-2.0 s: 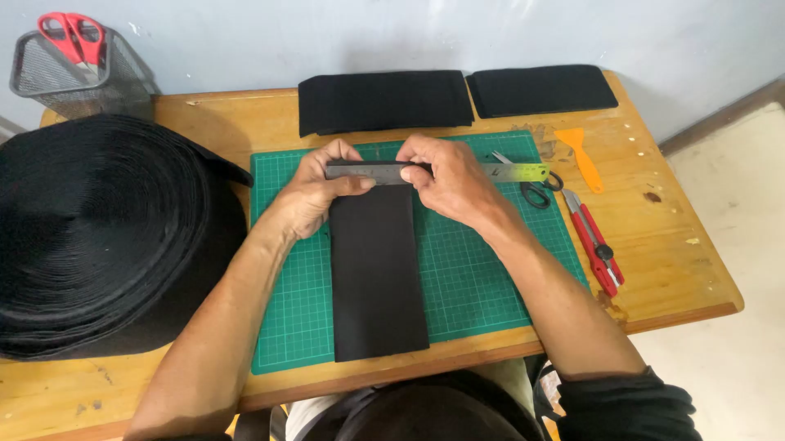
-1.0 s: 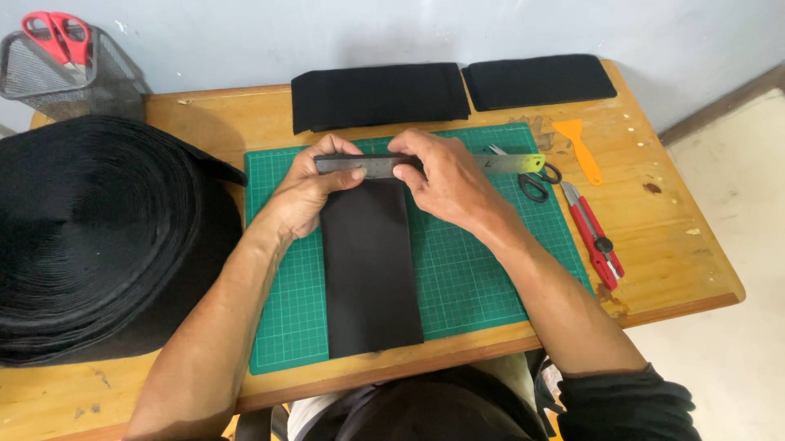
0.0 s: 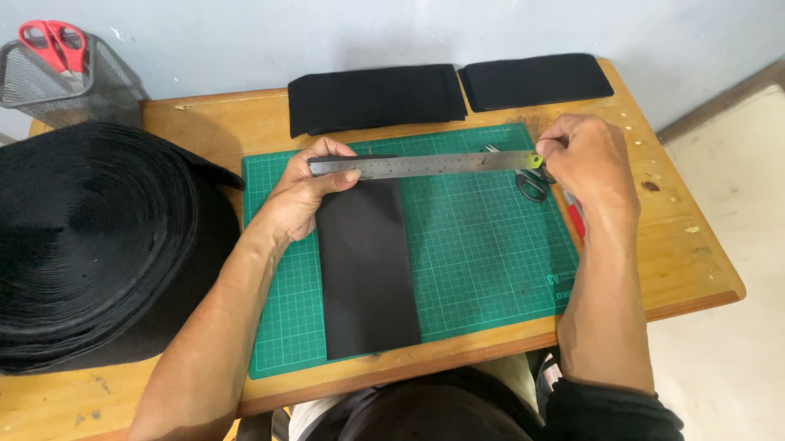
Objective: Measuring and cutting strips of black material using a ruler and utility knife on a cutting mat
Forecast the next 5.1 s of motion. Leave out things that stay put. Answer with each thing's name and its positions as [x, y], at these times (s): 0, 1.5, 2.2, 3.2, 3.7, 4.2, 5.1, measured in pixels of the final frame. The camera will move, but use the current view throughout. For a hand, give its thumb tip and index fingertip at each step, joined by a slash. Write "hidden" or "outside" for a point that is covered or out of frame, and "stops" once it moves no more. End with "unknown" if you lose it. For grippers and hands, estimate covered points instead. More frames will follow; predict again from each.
red utility knife: [577, 218] [577, 218] [591, 239] [531, 188] [462, 208] [435, 192] [419, 190]
right hand: [547, 146]/[541, 142] [567, 162]/[561, 159] [585, 214]/[601, 212] [489, 220]/[505, 179] [450, 233]/[456, 189] [419, 222]/[428, 170] [401, 219]/[412, 166]

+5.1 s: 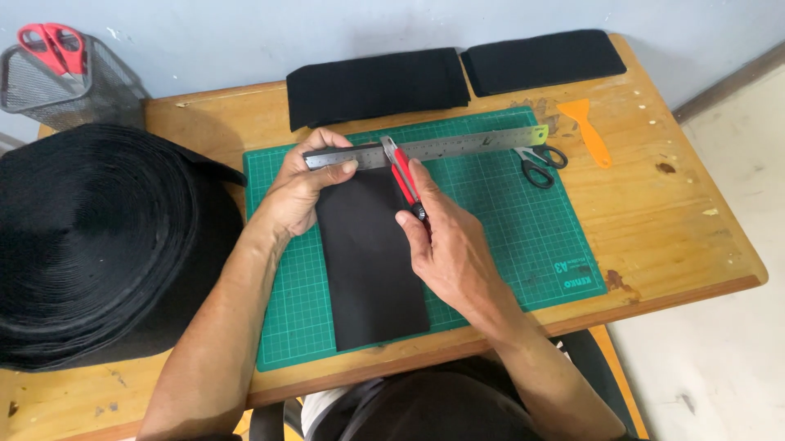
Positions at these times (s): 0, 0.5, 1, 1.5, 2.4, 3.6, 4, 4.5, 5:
red utility knife: [407, 183] [403, 183] [398, 187] [397, 188] [396, 187] [397, 187] [397, 187] [397, 187] [444, 154]
right hand: [400, 211]/[410, 157] [397, 214]/[406, 161] [396, 227]/[403, 168] [396, 232]/[408, 174] [396, 232]/[405, 175] [396, 232]/[406, 175] [397, 232]/[406, 176] [398, 233]/[407, 175] [430, 189]/[443, 175]

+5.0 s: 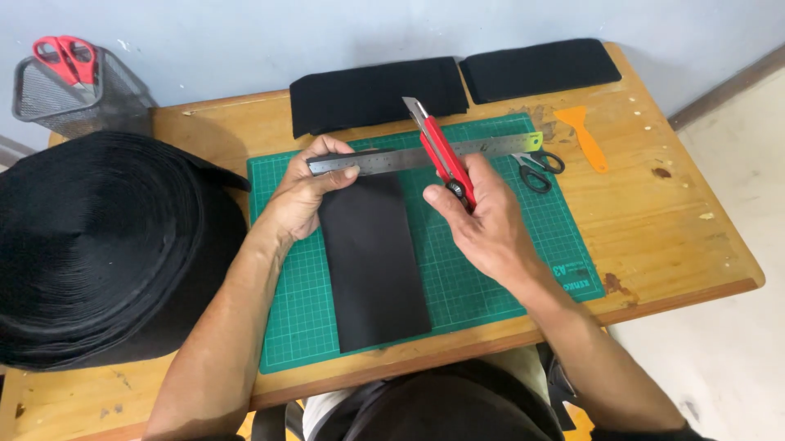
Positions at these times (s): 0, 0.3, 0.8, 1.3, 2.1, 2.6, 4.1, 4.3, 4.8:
steel ruler: [426, 157] [425, 155] [425, 154] [425, 155] [485, 159] [511, 169] [471, 240] [463, 240] [460, 245]
black material strip: [374, 254] [373, 252] [372, 253] [373, 254] [392, 214] [361, 203] [372, 198] stops
red utility knife: [444, 158] [424, 137] [405, 135] [395, 145] [466, 114] [502, 112] [436, 219] [433, 218] [443, 235]
left hand: [359, 171]/[350, 154] [358, 171]/[349, 153] [358, 170]/[350, 153] [359, 171]/[352, 153] [385, 198]/[374, 177] [336, 170]/[349, 162] [382, 205]/[365, 187] [375, 223]/[368, 192] [373, 261]/[368, 188]
right hand: [430, 192]/[443, 179] [413, 168]/[419, 148] [395, 158]/[405, 138] [392, 164]/[408, 140] [461, 140]/[473, 124] [491, 152]/[497, 137] [443, 248]/[444, 233] [435, 248]/[435, 230] [434, 258]/[443, 235]

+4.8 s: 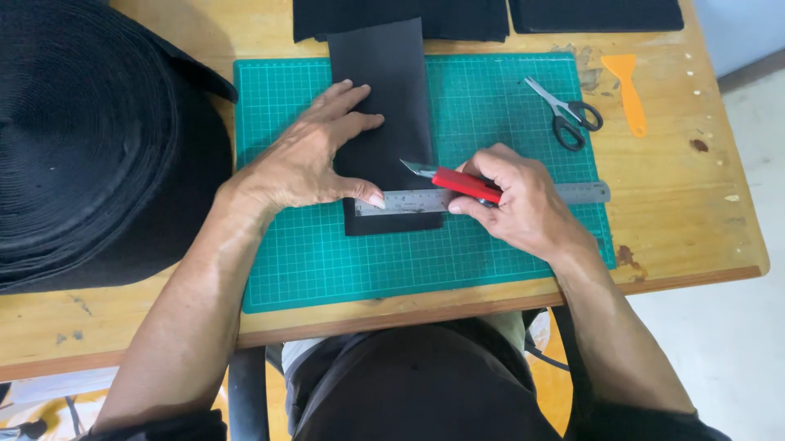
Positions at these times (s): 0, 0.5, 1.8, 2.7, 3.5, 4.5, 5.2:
steel ruler: [482, 198] [489, 192] [479, 193] [477, 192] [482, 209] [515, 176] [493, 199]
black material strip: [385, 130] [385, 130] [385, 130] [385, 130] [385, 130] [395, 154] [394, 151]
red utility knife: [464, 185] [465, 215] [462, 183] [463, 182] [474, 212] [514, 135] [468, 173]
left hand: [381, 205]/[382, 118] [375, 162]/[387, 129] [370, 175]/[387, 137] [369, 177]/[386, 138] [369, 177]/[385, 137] [386, 190]/[395, 141] [379, 172]/[387, 141]
right hand: [449, 209]/[463, 185] [469, 209]/[474, 197] [445, 193]/[472, 183] [441, 194]/[468, 184] [455, 218]/[475, 210] [492, 168]/[508, 153] [463, 198]/[472, 184]

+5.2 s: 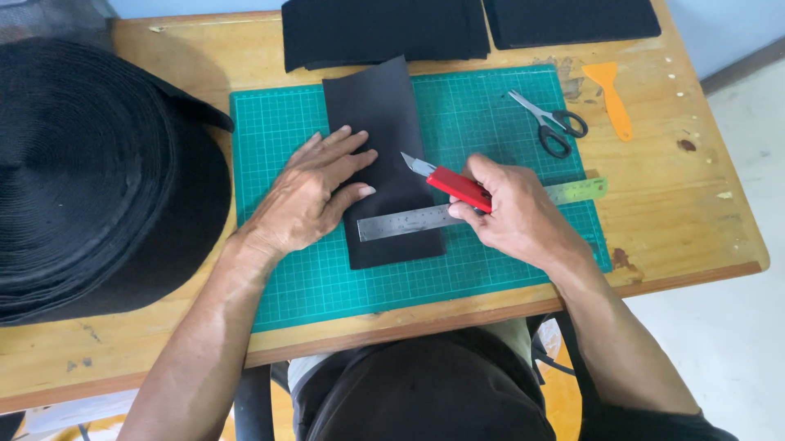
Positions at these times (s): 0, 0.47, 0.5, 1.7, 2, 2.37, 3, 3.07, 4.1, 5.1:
steel ruler: [482, 209] [482, 213] [482, 214] [484, 220] [484, 219] [486, 218] [486, 219] [486, 220] [489, 220] [484, 227]
red utility knife: [456, 186] [463, 201] [459, 202] [459, 206] [461, 207] [473, 212] [476, 221] [476, 221] [476, 223] [472, 229]
left hand: [370, 189]/[376, 160] [386, 248]/[387, 229] [389, 258]/[390, 234] [384, 230]/[393, 220] [382, 229]/[391, 221] [380, 230]/[391, 217] [379, 229]/[390, 212] [379, 229]/[390, 213] [380, 226]/[390, 213] [378, 234]/[388, 220]
right hand: [454, 210]/[461, 196] [456, 217]/[464, 201] [455, 218]/[463, 201] [454, 236]/[461, 207] [457, 231]/[463, 207] [458, 228]/[473, 211] [457, 227]/[476, 220] [457, 226]/[476, 221] [455, 232]/[477, 220] [452, 233]/[474, 228]

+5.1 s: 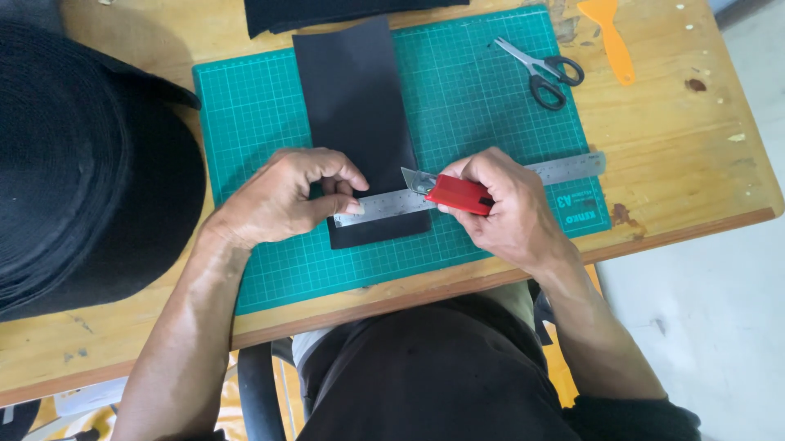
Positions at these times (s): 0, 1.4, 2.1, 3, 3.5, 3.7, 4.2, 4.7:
steel ruler: [470, 190] [462, 199] [458, 204] stops
red utility knife: [457, 194] [459, 206] [459, 215] [462, 222] [460, 222] [460, 221] [459, 222] [461, 212]
left hand: [358, 206]/[368, 190] [365, 209]/[365, 160] [363, 223]/[364, 160] [361, 229]/[367, 159] [360, 228]/[367, 159] [361, 227]/[367, 159] [362, 226]/[366, 157] [362, 229]/[371, 153]
right hand: [437, 199]/[459, 192] [436, 209]/[456, 203] [438, 209]/[456, 214] [448, 214]/[452, 215] [448, 210]/[450, 214] [446, 211]/[458, 217] [444, 212]/[457, 216] [436, 217]/[458, 213]

